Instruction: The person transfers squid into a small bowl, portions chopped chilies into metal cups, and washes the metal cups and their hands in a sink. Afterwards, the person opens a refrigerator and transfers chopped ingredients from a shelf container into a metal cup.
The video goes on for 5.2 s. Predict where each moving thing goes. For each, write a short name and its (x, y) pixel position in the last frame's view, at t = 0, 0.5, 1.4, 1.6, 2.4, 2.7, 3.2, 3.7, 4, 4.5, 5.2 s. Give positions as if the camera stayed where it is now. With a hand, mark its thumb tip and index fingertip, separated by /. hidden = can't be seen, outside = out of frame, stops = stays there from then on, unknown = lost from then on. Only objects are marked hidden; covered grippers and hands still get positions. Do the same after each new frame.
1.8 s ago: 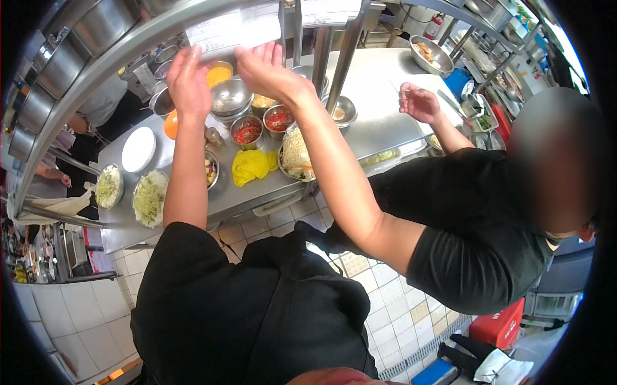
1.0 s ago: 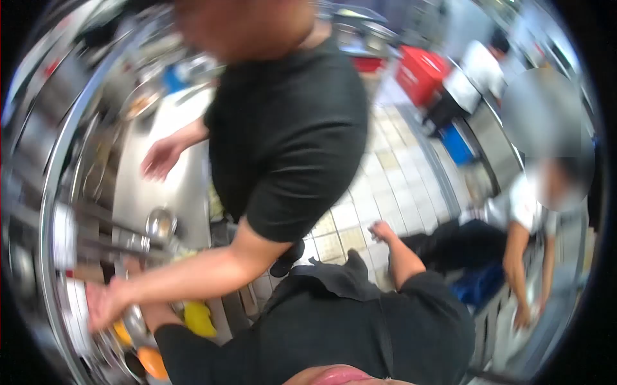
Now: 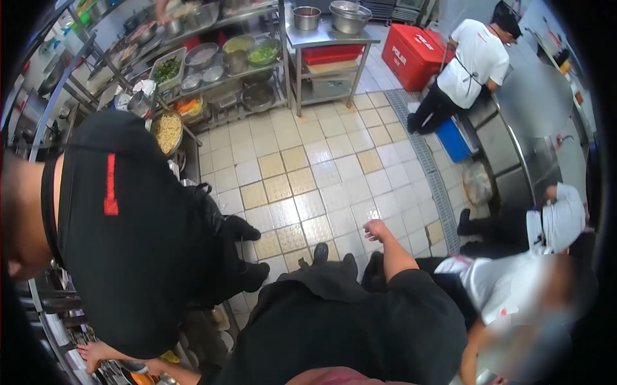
small steel bowl: hidden hidden (263, 140) (283, 155) (273, 110) (288, 100) (331, 114) (334, 118) (325, 115) (311, 86) (334, 17)
shallow steel bowl with brownish residue: (349, 10) (349, 10) (345, 2) (344, 3) (324, 23) stops
left hand: (137, 351)/(136, 346) (247, 289)/(251, 287) (271, 147)/(270, 148) (293, 156)/(292, 159) (278, 112)/(277, 113) (299, 100)/(299, 101) (344, 113)/(347, 114) (347, 116)/(350, 118) (338, 114)/(341, 116) (322, 87)/(323, 88) (331, 16)/(330, 17)
right hand: (364, 227)/(363, 227) (353, 144)/(353, 145) (355, 6)/(356, 10) (353, 8)/(355, 9) (343, 15)/(343, 17) (352, 12)/(351, 12) (342, 5)/(343, 5) (348, 16)/(348, 15) (348, 10)/(345, 9) (352, 18)/(347, 14) outside

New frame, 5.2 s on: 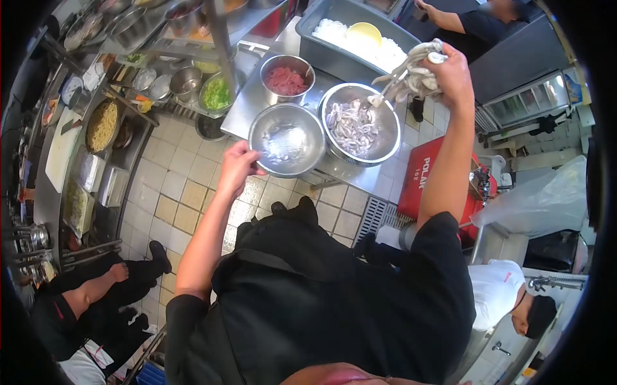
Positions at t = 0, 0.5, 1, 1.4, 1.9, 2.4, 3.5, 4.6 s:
small steel bowl: (287, 141) (317, 133) (302, 136) (290, 140) (284, 139) (286, 140) (236, 113) (242, 109)
large handful of raw squid strips: (416, 71) (425, 53) (300, 141) (288, 145) (282, 143) (283, 145) (237, 116) (243, 111)
small clump of raw squid strips: hidden hidden hidden hidden (391, 107) (381, 73) (370, 126) (365, 120)
left hand: (259, 153)/(256, 153) (292, 143)/(290, 145) (279, 150)/(278, 149) (267, 155)/(266, 155) (263, 154)/(261, 155) (266, 153)/(263, 155) (228, 129)/(227, 129) (362, 124)/(357, 126)
right hand: (422, 62)/(420, 51) (434, 38)/(432, 21) (360, 120)/(359, 112) (351, 147)/(355, 138) (399, 101)/(399, 105) (381, 75)/(372, 72) (385, 125)/(380, 115) (364, 128)/(363, 115)

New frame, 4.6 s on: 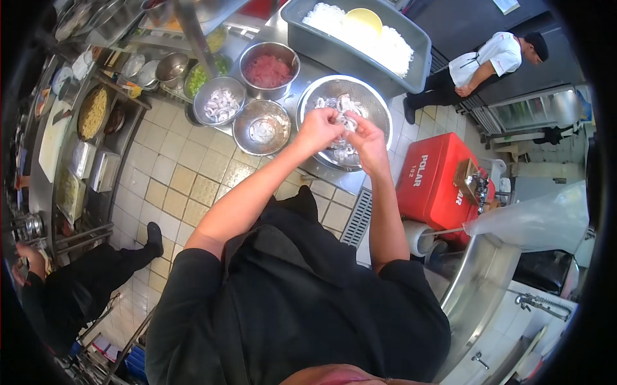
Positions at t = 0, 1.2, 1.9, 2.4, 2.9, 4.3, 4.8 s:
small clump of raw squid strips: (347, 121) (340, 122) (344, 117) (335, 116) hidden (197, 84) (209, 83)
left hand: (344, 126)/(338, 128) (338, 128)/(336, 132) (340, 116)/(340, 118) (334, 122)/(338, 121) (251, 104)/(253, 98) (201, 89)/(202, 89) (209, 83)/(213, 84)
right hand: (345, 131)/(346, 116) (341, 127)/(343, 126) (347, 126)/(342, 119) (380, 121)/(375, 123) (364, 136)/(368, 131) (199, 87)/(199, 80) (210, 82)/(209, 78)

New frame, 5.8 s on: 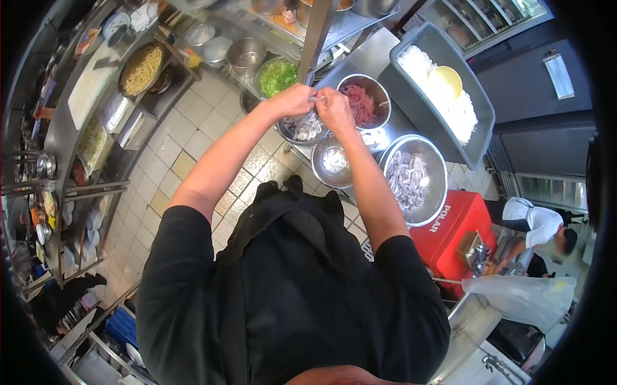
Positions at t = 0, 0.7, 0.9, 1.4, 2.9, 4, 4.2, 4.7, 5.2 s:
small steel bowl: (304, 125) (304, 125) (304, 125) (304, 125) (304, 125) (304, 125) (304, 125) (300, 119) (279, 122)
large handful of raw squid strips: (307, 127) (307, 127) (307, 127) (307, 127) (307, 127) (307, 127) (307, 127) (297, 122) (278, 124)
small clump of raw squid strips: (314, 99) (300, 86) (305, 83) (309, 93) (293, 112) (294, 102) hidden hidden hidden
left hand: (313, 103)/(312, 100) (296, 91)/(302, 93) (301, 90)/(307, 89) (310, 101)/(315, 92) (296, 119)/(295, 105) (291, 96)/(285, 99) (294, 110)/(293, 105) (279, 126)/(280, 126) (256, 132)/(260, 129)
right hand: (322, 98)/(322, 94) (344, 96)/(338, 98) (324, 112)/(318, 102) (317, 100)/(311, 87) (306, 110)/(300, 105) (326, 102)/(327, 107) (324, 106)/(319, 105) (405, 150)/(404, 140) (404, 176)/(405, 167)

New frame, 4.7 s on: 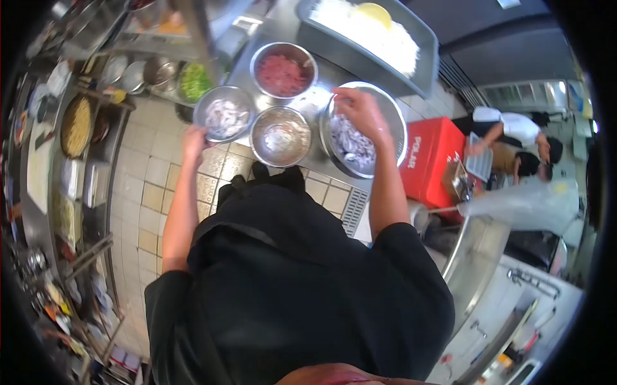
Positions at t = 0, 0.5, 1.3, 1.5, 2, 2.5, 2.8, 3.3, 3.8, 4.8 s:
small steel bowl: (225, 114) (203, 126) (200, 146) (198, 148) (199, 144) (155, 168) (94, 203) (17, 172) hidden hidden
large handful of raw squid strips: (225, 117) (209, 127) (203, 147) (201, 149) (198, 148) (150, 178) (91, 210) (19, 171) hidden hidden
few raw squid strips: hidden hidden (352, 152) (373, 148) (435, 121) (135, 163) hidden hidden hidden hidden
left hand: (207, 129)/(209, 128) (186, 145)/(189, 142) (185, 165)/(186, 161) (183, 166)/(185, 163) (187, 165)/(188, 160) (159, 179)/(159, 179) (105, 207)/(105, 207) (26, 178)/(27, 178) (15, 114)/(17, 114) (14, 120)/(15, 118)
right hand: (340, 105)/(335, 94) (351, 131)/(349, 121) (357, 147)/(359, 141) (387, 144)/(385, 137) (457, 123)/(458, 110) (140, 158)/(129, 148) (98, 186)/(92, 181) (117, 151)/(116, 147) (97, 115)/(98, 114) (87, 119)/(89, 118)

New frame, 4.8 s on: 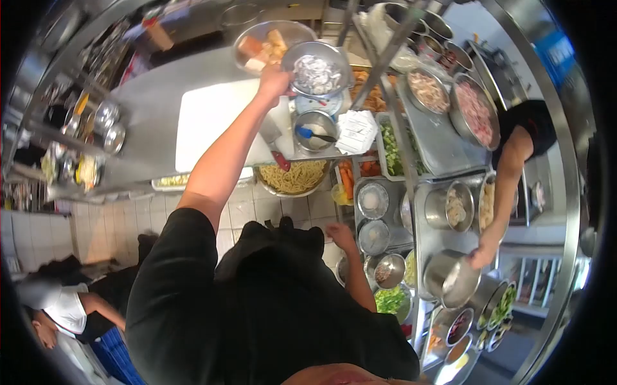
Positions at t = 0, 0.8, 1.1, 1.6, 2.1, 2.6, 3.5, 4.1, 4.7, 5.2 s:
small steel bowl: (315, 70) (228, 211) (226, 196) (213, 188) (201, 180) (137, 215) hidden hidden hidden hidden
large handful of raw squid strips: (315, 74) (232, 214) (228, 199) (224, 190) (220, 182) (216, 174) (216, 174) (218, 172) (221, 172) (230, 161)
left hand: (294, 77)/(294, 75) (217, 224)/(223, 220) (224, 206)/(226, 203) (214, 167)/(213, 161) (201, 191)/(204, 190) (138, 230)/(139, 225) (184, 258)/(184, 258) (254, 335)/(256, 335) (245, 326)/(248, 327) (250, 323)/(252, 323)
right hand: (327, 230)/(327, 228) (310, 231)/(310, 227) (310, 252)/(311, 249) (299, 244)/(300, 243) (274, 228)/(275, 226) (258, 223)/(260, 221) (243, 214)/(245, 212) (224, 176)/(223, 163) (223, 170)/(230, 154) (235, 160)/(237, 150)

